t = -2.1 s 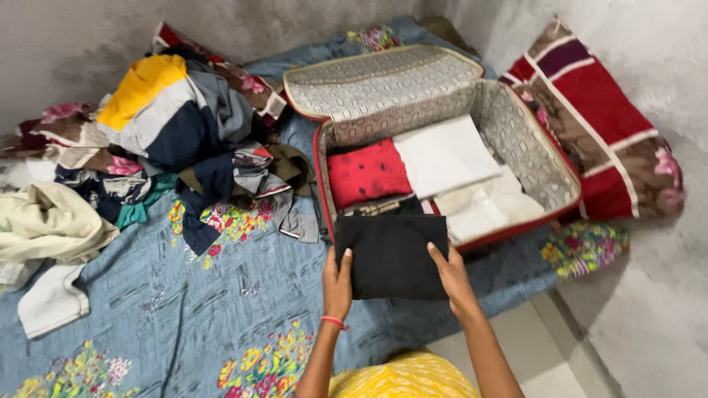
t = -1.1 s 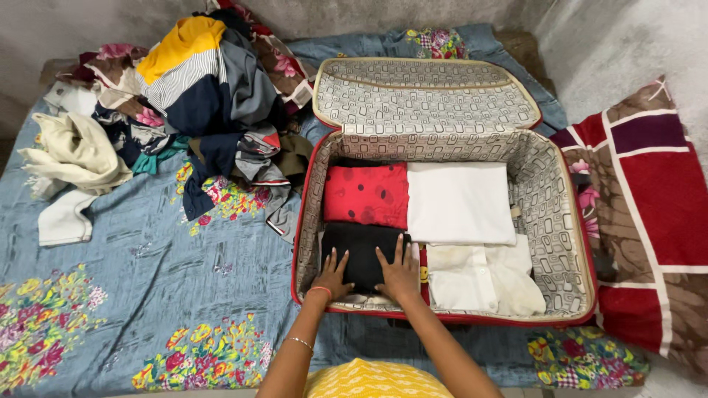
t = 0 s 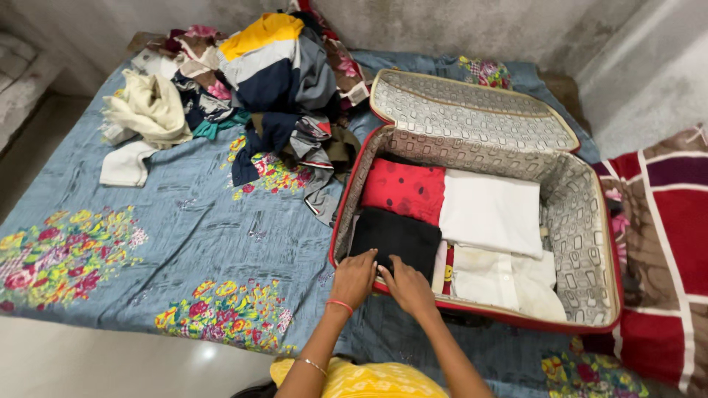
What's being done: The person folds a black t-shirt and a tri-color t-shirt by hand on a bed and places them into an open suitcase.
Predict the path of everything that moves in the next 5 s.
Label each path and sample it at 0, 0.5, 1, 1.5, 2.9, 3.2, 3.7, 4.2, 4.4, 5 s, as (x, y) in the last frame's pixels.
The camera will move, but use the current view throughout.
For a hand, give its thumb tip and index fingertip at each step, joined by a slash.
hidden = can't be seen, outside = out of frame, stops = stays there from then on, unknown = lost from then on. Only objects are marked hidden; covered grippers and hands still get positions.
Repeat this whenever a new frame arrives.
yellow, striped and navy tri-color t-shirt: (263, 62) (263, 62) (263, 62) (263, 62) (263, 62) (263, 62) (269, 77) (214, 145) (199, 180) (173, 201)
left hand: (375, 263)/(374, 249) (363, 271)/(361, 249) (276, 254)/(274, 230) (225, 260)/(226, 241) (205, 205)/(205, 190) (203, 201)/(203, 184) (213, 206)/(214, 200) (219, 205)/(219, 201) (216, 217)/(221, 214) (200, 230)/(209, 224)
right hand: (382, 268)/(393, 256) (372, 267)/(379, 265) (285, 261)/(290, 240) (224, 275)/(230, 256) (239, 194)/(245, 187) (273, 131)/(286, 118) (299, 111)/(313, 113) (206, 210)/(210, 212) (204, 232)/(206, 235) (172, 262)/(176, 264)

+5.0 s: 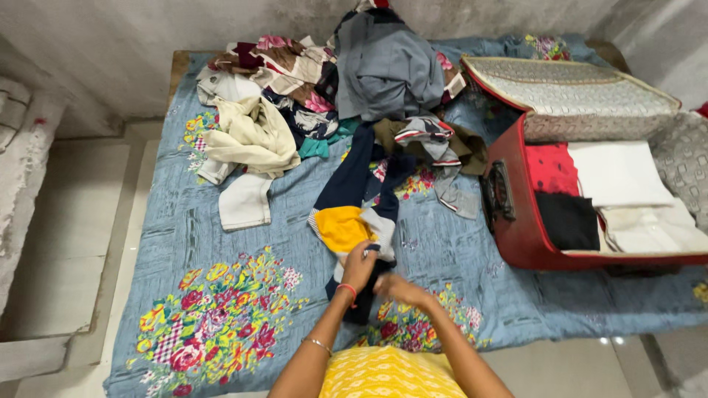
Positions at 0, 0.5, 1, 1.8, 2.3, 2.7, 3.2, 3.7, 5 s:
yellow, striped and navy tri-color t-shirt: (356, 230) (367, 257) (421, 254) (489, 234) (422, 263) (409, 270) (422, 250) (420, 249) (494, 180)
left hand: (375, 252)/(374, 244) (384, 281)/(381, 282) (395, 252)/(390, 240) (391, 225)/(394, 218) (382, 288)/(366, 272) (380, 289)/(370, 277) (380, 249)/(387, 240) (391, 227)/(383, 216) (378, 153)/(376, 138)
right hand: (382, 290)/(372, 291) (403, 257)/(398, 253) (478, 249)/(477, 237) (570, 226)/(565, 208) (453, 249)/(472, 232) (406, 288)/(409, 275) (456, 241)/(460, 230) (446, 266)/(449, 256) (568, 197)/(574, 188)

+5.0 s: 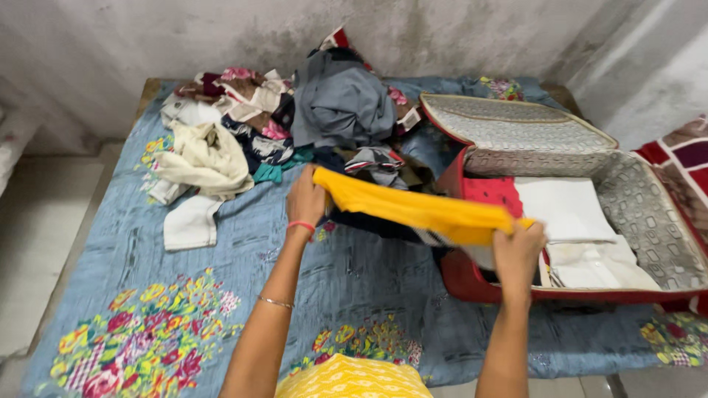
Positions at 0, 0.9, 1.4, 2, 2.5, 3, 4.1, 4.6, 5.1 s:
yellow, striped and navy tri-color t-shirt: (415, 214) (347, 253) (285, 241) (279, 243) (278, 245) (273, 251) (271, 242) (283, 250) (277, 253)
left hand: (316, 184)/(316, 169) (264, 235)/(266, 232) (227, 283)/(213, 292) (261, 289)/(265, 287) (219, 318)/(212, 318) (219, 320)/(222, 335) (222, 309)/(228, 317) (206, 307)/(211, 310) (194, 337)/(211, 330)
right hand: (501, 232)/(509, 223) (346, 307)/(353, 308) (260, 337)/(267, 316) (326, 326)/(332, 319) (331, 317)/(334, 317) (339, 297)/(353, 289) (354, 280)/(366, 275) (407, 269)/(409, 275) (374, 277)/(375, 283)

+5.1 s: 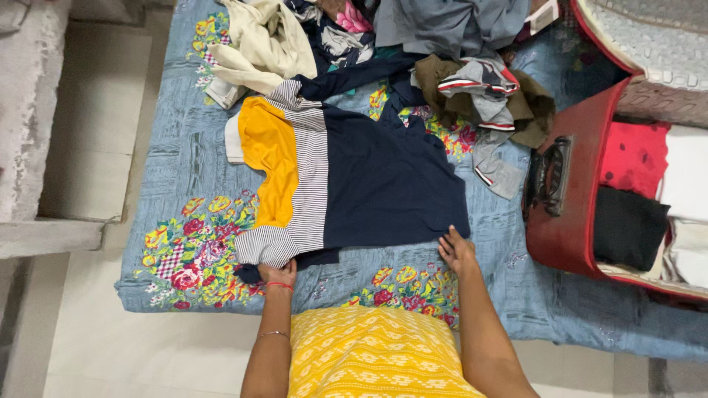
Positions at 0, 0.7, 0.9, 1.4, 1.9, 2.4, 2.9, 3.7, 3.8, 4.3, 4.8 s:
yellow, striped and navy tri-color t-shirt: (343, 179) (345, 181) (347, 187) (375, 227) (386, 140) (384, 159) (374, 197) (359, 201) (361, 201) (360, 203) (365, 200)
left hand: (259, 255)/(273, 247) (255, 240)/(269, 231) (256, 235)/(270, 225) (176, 235)/(172, 209) (185, 107)/(210, 105) (258, 227)/(273, 223) (266, 271)/(276, 270) (286, 267)/(273, 263) (282, 264)/(271, 258) (281, 249)/(273, 250) (279, 244)/(275, 242)
right hand: (449, 224)/(448, 228) (478, 206)/(459, 204) (502, 201)/(493, 199) outside (700, 102)/(659, 91) (549, 207)/(531, 210) (522, 258)/(516, 267) (437, 263)/(443, 258) (421, 262)/(426, 256) (384, 261)/(390, 254) (358, 236)/(362, 231)

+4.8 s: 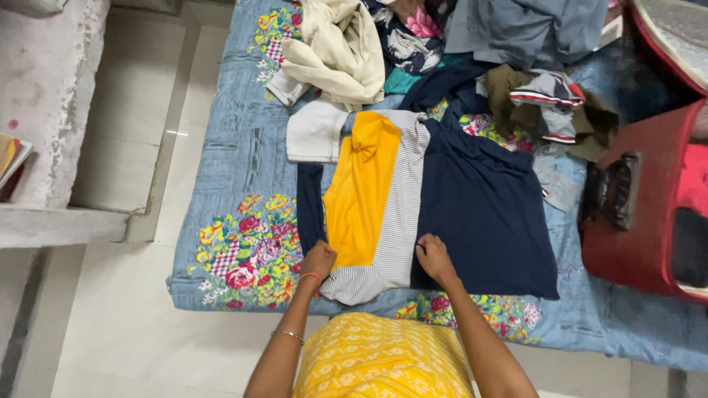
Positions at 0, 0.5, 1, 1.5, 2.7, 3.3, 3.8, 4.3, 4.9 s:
yellow, striped and navy tri-color t-shirt: (426, 210) (423, 207) (412, 203) (408, 204) (417, 211) (424, 215) (436, 215) (430, 218) (445, 206)
left hand: (334, 252)/(328, 249) (335, 213)/(323, 196) (315, 224)/(307, 225) (307, 232)/(290, 222) (311, 284)/(307, 291) (327, 300)/(315, 301) (384, 309)/(379, 274) (392, 296)/(368, 273) (404, 283)/(407, 248)
right hand: (418, 247)/(422, 242) (358, 178)/(353, 164) (330, 157)/(336, 150) (337, 184)/(336, 174) (457, 288)/(459, 285) (511, 294)/(502, 297) (542, 294)/(541, 298) (539, 245)/(543, 240) (539, 143)/(539, 144)

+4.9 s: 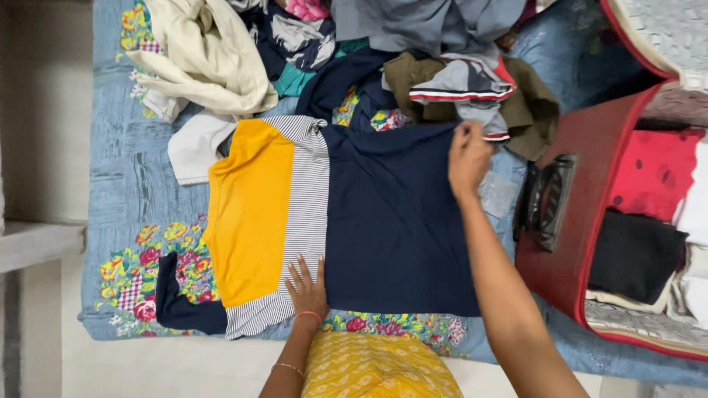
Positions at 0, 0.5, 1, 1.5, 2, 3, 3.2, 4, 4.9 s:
yellow, striped and navy tri-color t-shirt: (341, 219) (339, 219) (337, 219) (332, 222) (330, 230) (326, 206) (328, 205) (330, 220) (342, 211)
left hand: (317, 293)/(320, 255) (317, 290)/(319, 252) (290, 168)/(279, 150) (284, 172)/(280, 168) (296, 177)/(286, 172) (254, 128)/(235, 115) (312, 189)/(289, 167) (328, 229)/(300, 209) (315, 307)/(300, 270)
right hand: (460, 128)/(463, 129) (488, 140)/(496, 142) (473, 164)/(474, 186) (485, 186)/(468, 198) (478, 203)/(464, 213) (487, 164)/(495, 158) (449, 173)/(466, 168) (474, 148)/(489, 147) (462, 276)/(486, 275)

